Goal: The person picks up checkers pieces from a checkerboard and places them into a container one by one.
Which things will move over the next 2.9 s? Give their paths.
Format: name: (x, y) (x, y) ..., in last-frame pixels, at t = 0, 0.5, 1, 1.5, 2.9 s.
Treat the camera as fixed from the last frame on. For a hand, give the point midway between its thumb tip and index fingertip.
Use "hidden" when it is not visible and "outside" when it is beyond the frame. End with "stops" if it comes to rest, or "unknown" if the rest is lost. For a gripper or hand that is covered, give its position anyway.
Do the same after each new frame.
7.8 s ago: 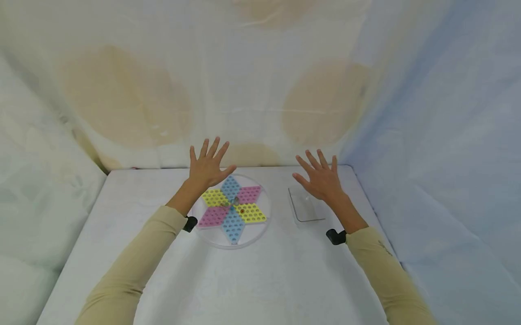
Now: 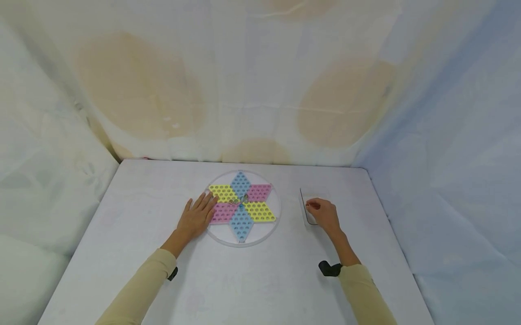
right hand: (311, 205) (310, 207) (310, 209) (309, 210) (283, 200)

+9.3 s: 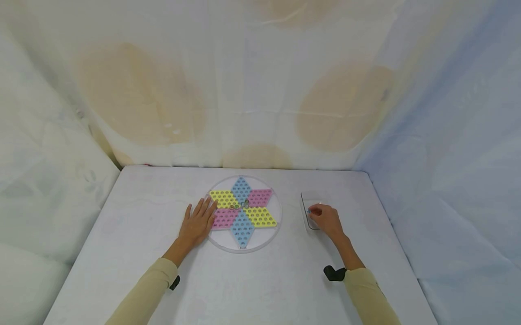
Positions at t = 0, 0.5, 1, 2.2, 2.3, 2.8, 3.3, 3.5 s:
right hand: (313, 213) (314, 214) (314, 215) (316, 210) (315, 207) (299, 200) (277, 203) (270, 206)

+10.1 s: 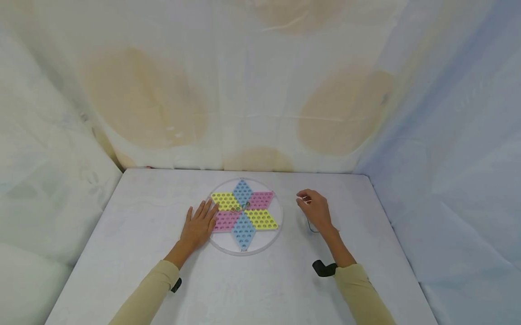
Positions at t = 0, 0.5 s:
right hand: (301, 198) (286, 199)

